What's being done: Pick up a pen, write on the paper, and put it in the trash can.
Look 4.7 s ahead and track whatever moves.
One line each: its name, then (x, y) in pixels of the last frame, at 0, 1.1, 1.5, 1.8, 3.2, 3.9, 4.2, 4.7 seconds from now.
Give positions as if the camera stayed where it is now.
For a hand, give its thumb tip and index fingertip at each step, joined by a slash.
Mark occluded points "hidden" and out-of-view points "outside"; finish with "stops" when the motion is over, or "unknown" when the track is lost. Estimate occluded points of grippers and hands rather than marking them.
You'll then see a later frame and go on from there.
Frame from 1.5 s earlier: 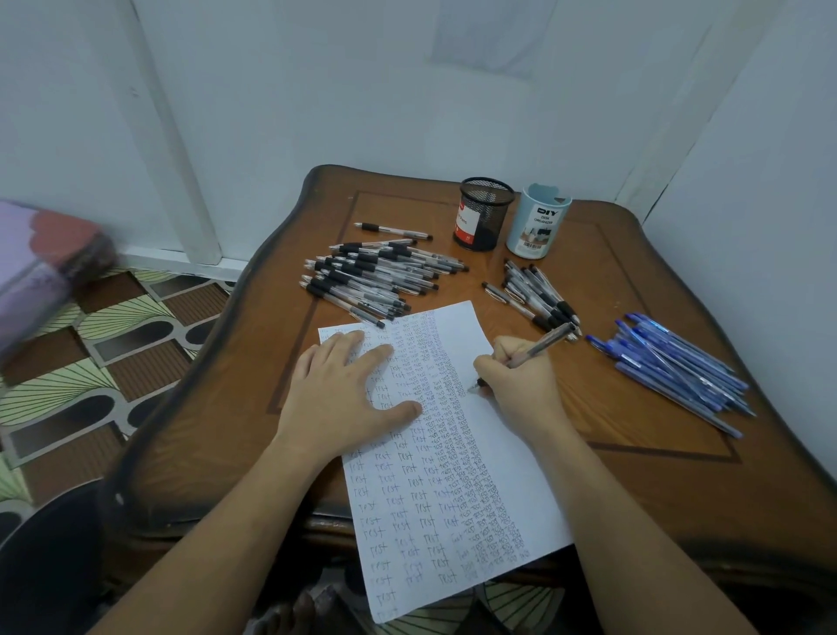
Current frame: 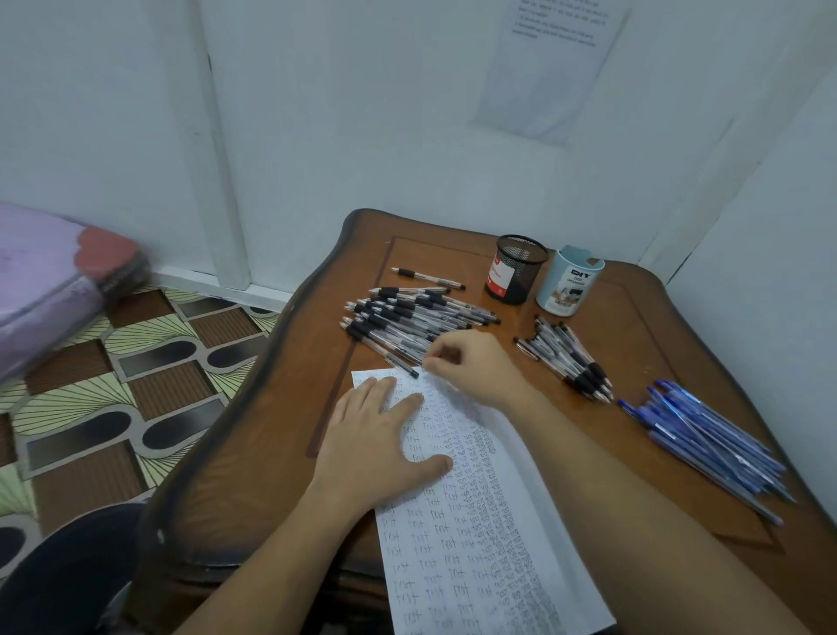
clear pen with black grip: (399, 344) (566, 426) (557, 401) (545, 416) (537, 415) (538, 416) (574, 414) (564, 391)
left hand: (451, 448)/(424, 380) (443, 459)/(409, 382) (438, 461)/(399, 383) stops
right hand: (424, 364)/(425, 370) (565, 364)/(552, 353) (586, 362)/(517, 378) (492, 390)/(493, 407) (483, 427)/(513, 435) (486, 427)/(519, 434) (512, 400)/(530, 418) (550, 355)/(533, 357)

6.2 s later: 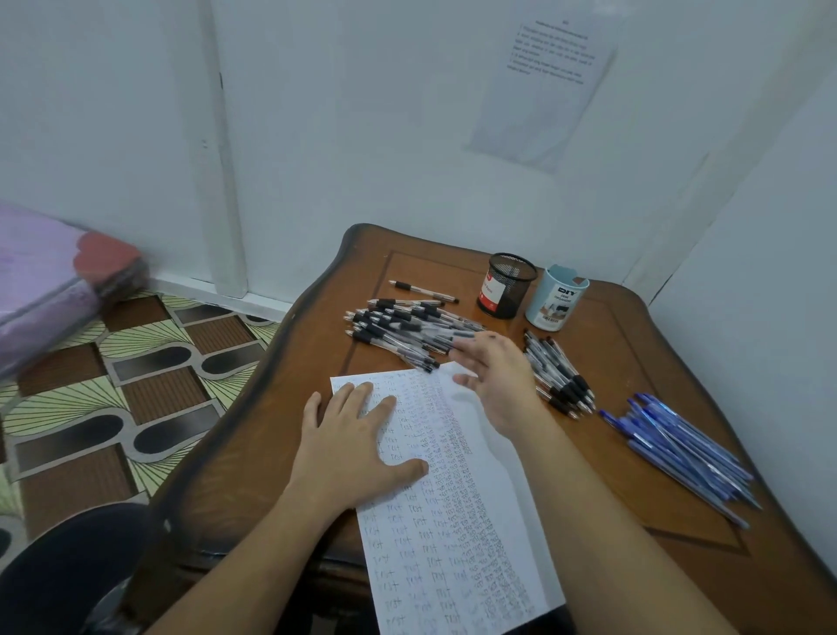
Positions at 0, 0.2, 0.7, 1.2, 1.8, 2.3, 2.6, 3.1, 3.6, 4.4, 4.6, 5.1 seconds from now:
clear pen with black grip: (458, 348) (504, 342) (531, 400) (546, 420) (526, 435) (522, 429) (524, 428) (524, 430) (525, 429) (545, 417) (529, 421) (531, 375)
right hand: (473, 337)/(469, 338) (532, 335)/(516, 332) (543, 345)/(523, 338) (530, 358)/(522, 348) (463, 419)/(480, 429) (473, 438)/(504, 449) (473, 436)/(504, 447) (476, 437)/(506, 446) (479, 437)/(509, 447) (552, 382)/(513, 392) (527, 383)/(493, 400) (518, 367)/(515, 390)

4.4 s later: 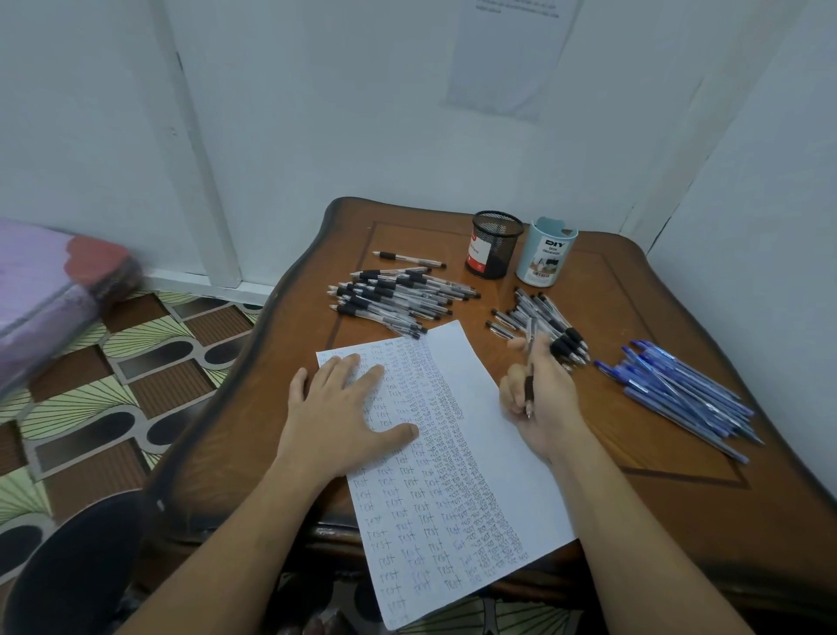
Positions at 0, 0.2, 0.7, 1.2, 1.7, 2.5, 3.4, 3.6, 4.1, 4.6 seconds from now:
clear pen with black grip: (530, 369) (515, 375) (516, 330) (521, 330) hidden hidden hidden hidden hidden hidden
clear pen with black grip: hidden hidden hidden hidden (384, 316) (517, 335) (518, 354) (525, 375) (516, 385) (510, 384)
right hand: (537, 334)/(498, 349) (512, 338)/(480, 359) (503, 324)/(503, 347) (515, 326)/(515, 315) (419, 321)/(414, 329) (525, 281)/(514, 270) (544, 334)/(498, 350) (488, 357)/(494, 372) (468, 397)/(494, 403) (463, 401)/(492, 406)

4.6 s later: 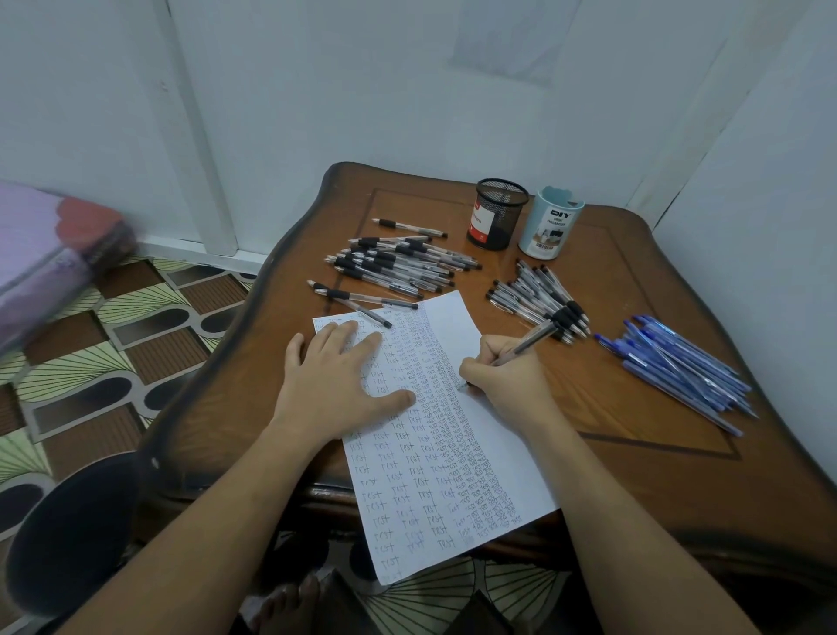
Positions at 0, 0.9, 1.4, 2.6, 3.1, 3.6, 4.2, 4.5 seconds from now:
clear pen with black grip: (510, 354) (509, 354) (512, 353) (537, 298) hidden hidden hidden hidden
clear pen with black grip: (366, 299) (366, 299) (366, 299) (366, 299) (366, 299) (382, 289) (516, 319) (525, 343)
right hand: (461, 370)/(490, 375) (467, 367)/(494, 374) (468, 366)/(498, 373) (515, 290)/(526, 282) (480, 286)/(476, 281) (418, 282)/(413, 279) (524, 266)/(518, 253) (498, 295)/(493, 281)

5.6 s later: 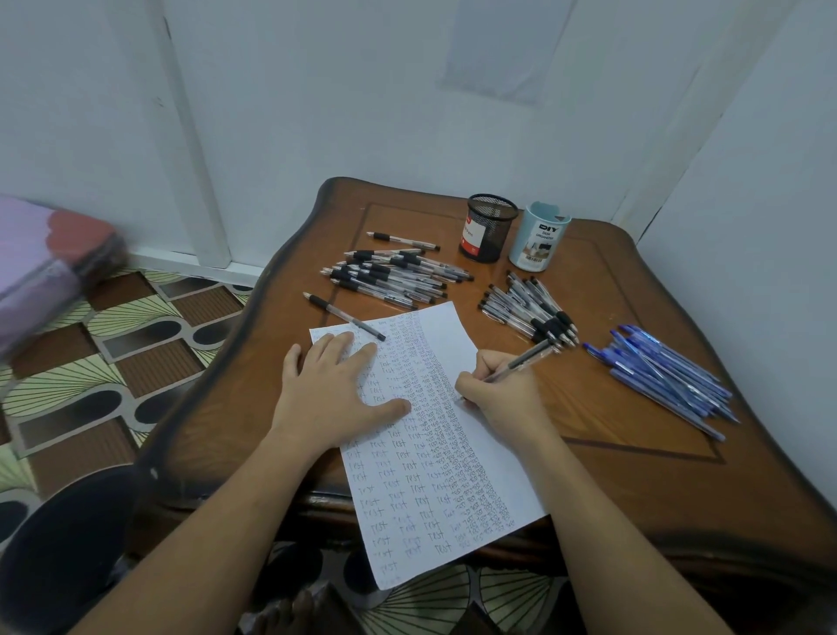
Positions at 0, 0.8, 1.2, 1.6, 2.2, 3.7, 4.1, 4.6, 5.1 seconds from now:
clear pen with black grip: (506, 369) (507, 367) (508, 366) (510, 367) (526, 354) hidden hidden hidden hidden
clear pen with black grip: hidden hidden hidden hidden hidden (375, 294) (450, 275) (497, 356) (512, 354)
right hand: (456, 382)/(485, 389) (461, 380)/(489, 390) (460, 381)/(490, 389) (464, 380)/(495, 389) (530, 319)/(500, 332) (413, 302)/(408, 304) (490, 243)/(485, 235) (486, 296)/(481, 294) (503, 329)/(474, 348)

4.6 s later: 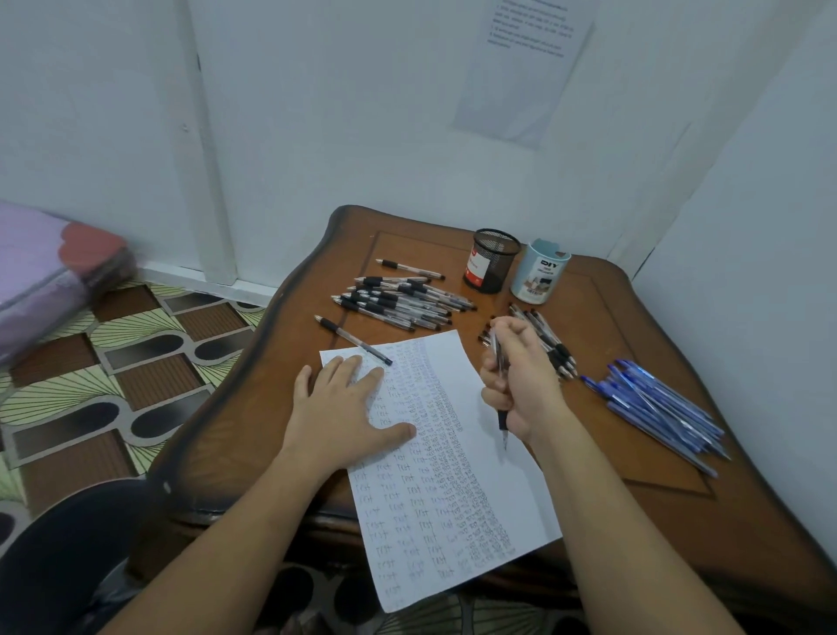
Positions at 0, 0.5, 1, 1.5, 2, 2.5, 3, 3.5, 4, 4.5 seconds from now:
clear pen with black grip: (501, 385) (516, 384) (502, 399) (526, 405) (522, 390) (512, 398) (507, 399) (510, 398) (513, 397) (548, 387)
right hand: (492, 327)/(487, 325) (508, 360)/(479, 377) (476, 383)/(487, 339) (500, 383)/(491, 405) (460, 390)/(473, 404) (463, 415)/(490, 421) (462, 413)/(486, 420) (463, 413)/(488, 417) (468, 412)/(497, 417) (538, 357)/(525, 385)

